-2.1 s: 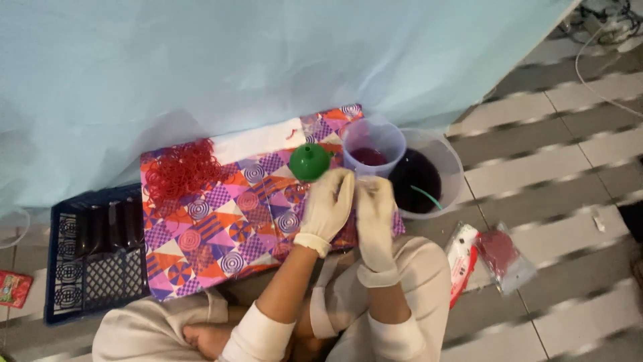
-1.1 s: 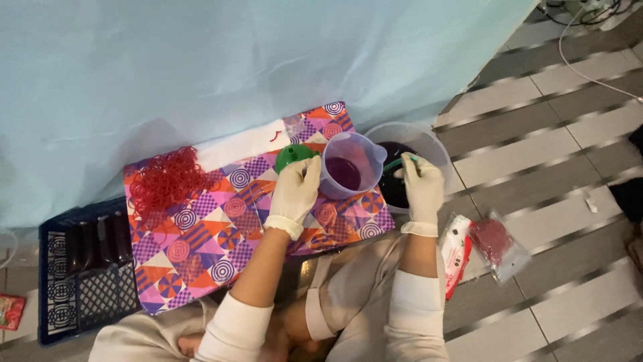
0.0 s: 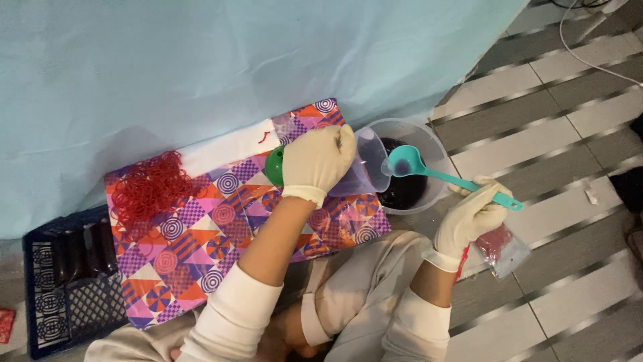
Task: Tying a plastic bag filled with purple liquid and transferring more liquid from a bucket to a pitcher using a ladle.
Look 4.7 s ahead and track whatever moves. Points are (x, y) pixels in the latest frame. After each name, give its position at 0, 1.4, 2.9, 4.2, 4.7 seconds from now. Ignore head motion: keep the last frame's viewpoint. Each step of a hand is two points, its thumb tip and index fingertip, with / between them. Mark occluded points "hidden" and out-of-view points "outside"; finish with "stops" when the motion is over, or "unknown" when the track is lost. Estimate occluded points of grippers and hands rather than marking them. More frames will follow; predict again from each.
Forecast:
translucent purple pitcher: (360, 166) (377, 166) (383, 170) (374, 170) (382, 175)
left hand: (344, 129)/(338, 154) (382, 114)/(367, 132) (393, 121)/(377, 142) (377, 118)/(362, 137) (393, 120)/(379, 143)

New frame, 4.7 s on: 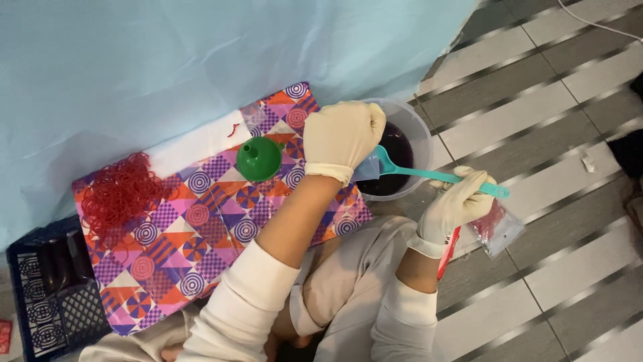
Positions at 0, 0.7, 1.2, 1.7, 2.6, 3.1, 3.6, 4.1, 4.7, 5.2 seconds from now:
translucent purple pitcher: (363, 165) (367, 163) (327, 146) (329, 146) (314, 178) (290, 187) stops
teal plastic ladle: (434, 175) (436, 173) (435, 173) (436, 172) (385, 153) (377, 163) (378, 142) (401, 154) (364, 165) (380, 161)
left hand: (371, 105)/(358, 130) (373, 106)/(362, 128) (393, 109)/(383, 127) (397, 112)/(388, 128) (284, 203)/(285, 227) (271, 220)/(279, 233) (276, 227)/(282, 223) (268, 223)/(275, 233) (258, 221)/(268, 240) (257, 222)/(267, 236)
right hand: (491, 173)/(468, 177) (491, 170)/(467, 175) (494, 171)/(466, 173) (492, 171)/(467, 174) (379, 158)/(378, 155) (371, 162)/(370, 172) (373, 139)/(379, 155) (393, 149)/(387, 156) (359, 166)/(354, 165) (369, 162)/(372, 160)

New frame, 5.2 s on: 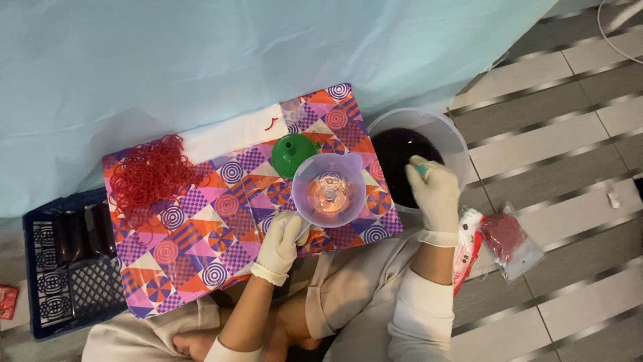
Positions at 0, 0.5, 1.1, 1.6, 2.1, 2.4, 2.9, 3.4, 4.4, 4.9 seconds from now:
translucent purple pitcher: (330, 190) (328, 191) (327, 191) (326, 191) (340, 166) (350, 159) (351, 161) stops
teal plastic ladle: (419, 169) (421, 167) (405, 172) (431, 163) (414, 168) (430, 161) (422, 164) (407, 167) (431, 163) (411, 167)
left hand: (297, 216)/(303, 231) (297, 220)/(305, 233) (297, 220)/(305, 230) (296, 218)/(306, 241) (329, 203)/(331, 235) (337, 195)/(338, 223) (332, 195)/(332, 226) (323, 191)/(327, 225) (324, 192)/(328, 220) (323, 195)/(322, 224)
right hand: (409, 168)/(411, 167) (416, 168)/(407, 171) (399, 172)/(393, 168) (421, 162)/(421, 162) (411, 166)/(401, 171) (426, 158)/(422, 175) (419, 161)/(410, 166) (400, 166)/(397, 180) (423, 160)/(418, 170) (408, 167)/(396, 166)

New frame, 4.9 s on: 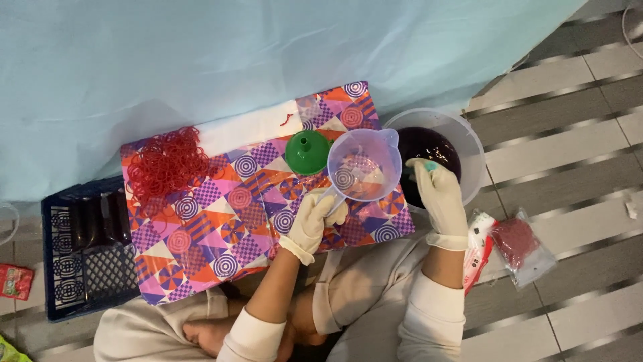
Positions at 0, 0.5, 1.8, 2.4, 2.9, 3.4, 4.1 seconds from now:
teal plastic ladle: (424, 168) (439, 163) (448, 167) (422, 173) (428, 171) (437, 173) (419, 170)
left hand: (336, 193)/(334, 222) (338, 192)/(335, 217) (335, 190)/(334, 217) (335, 192)/(334, 216) (337, 194)/(336, 213) (334, 195)/(337, 203) (333, 193)/(335, 211)
right hand: (421, 168)/(409, 166) (433, 160)/(423, 156) (438, 160)/(433, 173) (422, 171)/(415, 174) (414, 171)/(418, 164) (443, 162)/(433, 168) (419, 166)/(411, 165)

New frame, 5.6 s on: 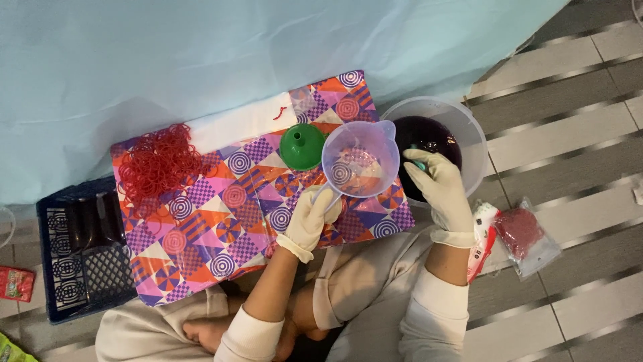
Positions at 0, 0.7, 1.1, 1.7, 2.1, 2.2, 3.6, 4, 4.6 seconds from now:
teal plastic ladle: (417, 164) (441, 156) (423, 167) (418, 154) (439, 164) (440, 164) (459, 162) (433, 169) (443, 151)
right hand: (406, 168)/(406, 159) (432, 157)/(429, 149) (433, 154)/(419, 159) (421, 161)/(417, 159) (429, 158)/(433, 188) (433, 158)/(430, 181) (458, 153)/(444, 160) (437, 160)/(422, 166) (452, 152)/(436, 150)

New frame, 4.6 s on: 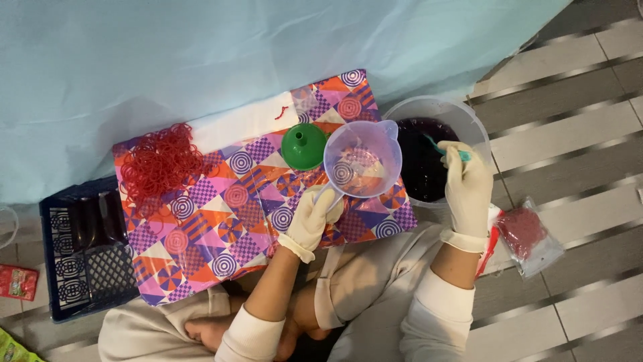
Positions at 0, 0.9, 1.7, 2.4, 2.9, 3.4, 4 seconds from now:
teal plastic ladle: (445, 150) (428, 155) (426, 165) (437, 157) (433, 150) (429, 162) (442, 157)
right hand: (454, 150)/(438, 148) (438, 150)/(424, 148) (430, 155)/(415, 165) (428, 150)/(425, 165) (435, 147)/(427, 139) (424, 151)/(426, 178) (432, 153)/(430, 157)

